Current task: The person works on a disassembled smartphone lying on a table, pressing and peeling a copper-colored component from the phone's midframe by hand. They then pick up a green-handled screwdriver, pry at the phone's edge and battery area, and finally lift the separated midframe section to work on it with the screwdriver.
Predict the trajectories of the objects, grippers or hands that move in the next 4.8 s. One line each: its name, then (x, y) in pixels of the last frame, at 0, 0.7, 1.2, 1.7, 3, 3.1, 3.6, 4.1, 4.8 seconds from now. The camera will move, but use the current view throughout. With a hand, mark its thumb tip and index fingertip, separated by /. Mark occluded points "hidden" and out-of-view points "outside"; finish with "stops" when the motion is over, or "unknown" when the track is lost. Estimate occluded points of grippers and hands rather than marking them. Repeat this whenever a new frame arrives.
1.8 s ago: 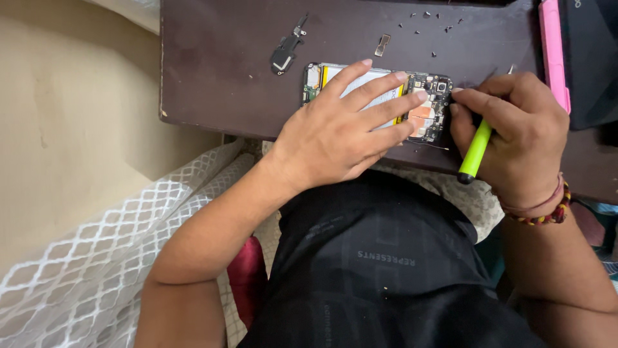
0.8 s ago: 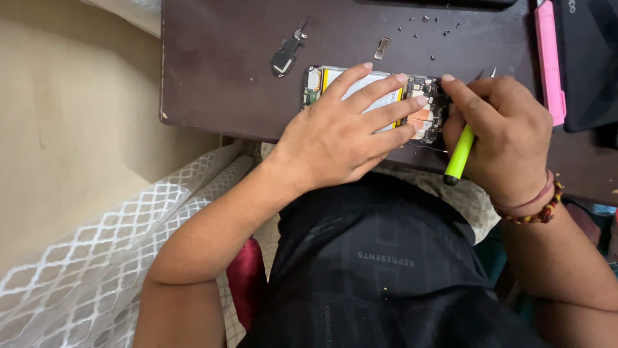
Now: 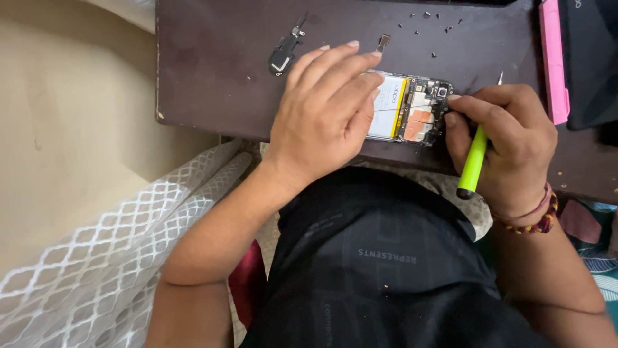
green-handled screwdriver: (480, 145) (540, 187) (520, 185) (508, 193) (488, 181) (490, 185) (513, 200) (515, 192) (499, 184)
left hand: (375, 95)/(379, 80) (386, 161)/(417, 130) (393, 151)/(419, 129) (405, 157)/(430, 116) (413, 147)/(435, 102) (414, 147)/(435, 100) (422, 148)/(426, 96) unknown
right hand: (455, 114)/(458, 104) (510, 160)/(508, 153) (476, 142)/(495, 149) (491, 142)/(488, 141) (462, 139)/(463, 133) (461, 139)/(465, 131) (488, 159)/(487, 136) (478, 152)/(486, 148) (455, 146)/(480, 143)

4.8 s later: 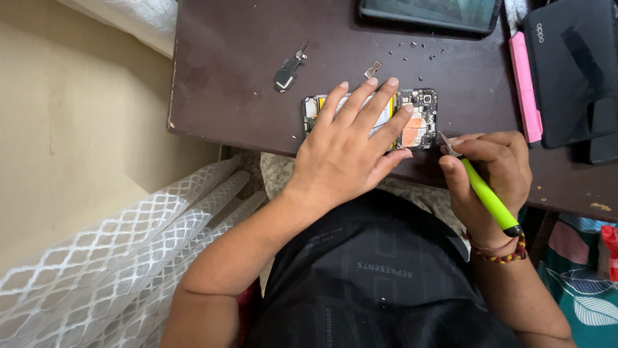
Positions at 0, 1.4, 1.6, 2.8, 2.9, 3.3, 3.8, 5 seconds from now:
green-handled screwdriver: (480, 188) (475, 192) (476, 193) (478, 192) (476, 191) (477, 190) (472, 186) (450, 166)
left hand: (408, 154)/(410, 105) (407, 149)/(407, 108) (404, 154)/(406, 105) (402, 157)/(408, 117) (403, 157)/(402, 117) (404, 155)/(403, 115) (405, 160)/(402, 111) (405, 139)/(402, 101)
right hand: (439, 153)/(461, 150) (439, 156)/(456, 155) (441, 158)/(459, 152) (446, 157)/(456, 152) (445, 156)/(453, 151) (444, 157)/(453, 150) (444, 144)/(452, 135) (413, 144)/(439, 107)

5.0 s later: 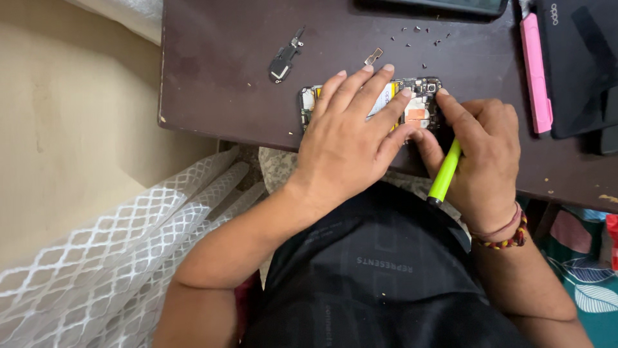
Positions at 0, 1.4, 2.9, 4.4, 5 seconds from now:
green-handled screwdriver: (454, 157) (437, 156) (488, 190) (524, 147) (521, 149)
left hand: (407, 130)/(405, 90) (382, 140)/(397, 113) (404, 140)/(398, 109) (402, 139)/(398, 104) (401, 136)/(397, 103)
right hand: (416, 134)/(442, 96) (409, 131)/(436, 93) (446, 158)/(463, 161) (468, 136)/(480, 139) (465, 135)/(475, 138)

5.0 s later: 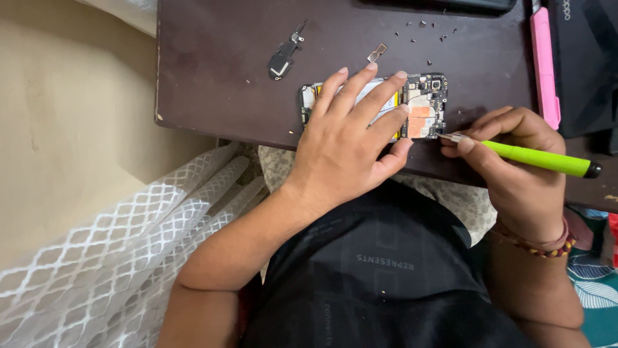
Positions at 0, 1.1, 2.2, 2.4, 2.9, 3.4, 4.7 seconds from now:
green-handled screwdriver: (519, 155) (457, 164) (478, 164) (512, 167) (533, 175) (571, 176) (519, 162)
left hand: (404, 141)/(402, 110) (403, 144)/(402, 110) (407, 146)/(431, 104) (408, 150)/(431, 102) (408, 148)/(432, 103) (408, 145)/(430, 107) (425, 141)/(440, 101)
right hand: (466, 140)/(476, 143) (425, 137)/(445, 96) (463, 127)/(456, 104) (489, 121)/(483, 109) (511, 122)/(506, 107) (571, 137)/(538, 129) (474, 130)/(498, 126)

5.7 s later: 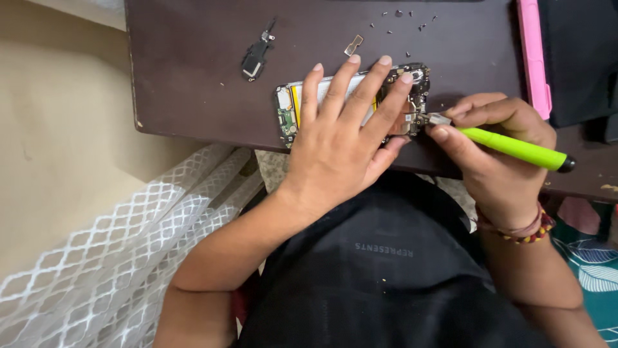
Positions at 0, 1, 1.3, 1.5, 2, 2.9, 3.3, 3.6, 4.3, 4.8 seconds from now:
green-handled screwdriver: (500, 143) (497, 142) (495, 139) (491, 141) (474, 162) (505, 143) (505, 143) (501, 142) (463, 110) (434, 112)
phone circuit board with copper shielding: (406, 102) (404, 104) (403, 103) (403, 103) (400, 104) (357, 99) (345, 94) (344, 91) (353, 94) (356, 93)
left hand: (398, 141)/(408, 76) (400, 140)/(400, 78) (397, 140)/(400, 75) (397, 139)/(402, 71) (393, 137)/(402, 64) (339, 149)/(357, 61) (306, 123)/(352, 63) (307, 118)/(352, 59) (332, 124)/(355, 65) (339, 127)/(357, 67)
right hand: (438, 128)/(463, 120) (449, 110)/(472, 112) (447, 112)/(469, 111) (442, 112)/(467, 107) (424, 130)/(446, 123) (463, 106)/(484, 98) (461, 108)/(481, 98) (458, 107)/(476, 99) (435, 94)/(445, 90) (418, 99)/(425, 91)

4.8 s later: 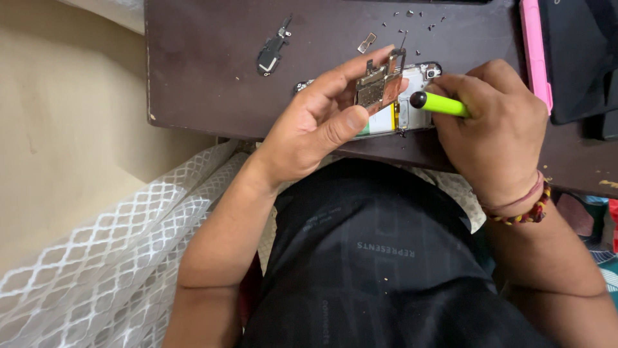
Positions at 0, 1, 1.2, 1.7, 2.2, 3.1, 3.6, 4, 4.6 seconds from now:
green-handled screwdriver: (450, 106) (441, 90) (442, 91) (466, 95) (442, 111) (435, 101) (501, 85) (491, 99) (478, 105)
phone circuit board with copper shielding: (380, 85) (382, 83) (382, 84) (381, 86) (382, 86) (383, 84) (422, 105) (418, 96) (401, 82)
left hand: (365, 116)/(380, 61) (367, 119)/(381, 59) (370, 120)/(381, 59) (368, 124)/(380, 63) (371, 122)/(381, 65) (369, 121)/(382, 64) (405, 146)/(417, 85) (395, 122)/(414, 81) (364, 91)/(399, 76)
right hand: (434, 95)/(442, 86) (432, 91)/(443, 79) (436, 94)/(446, 80) (445, 94)/(458, 86) (435, 105)/(432, 90) (432, 107)/(445, 89) (463, 103)/(451, 105) (456, 94)/(454, 103) (443, 89)/(444, 91)

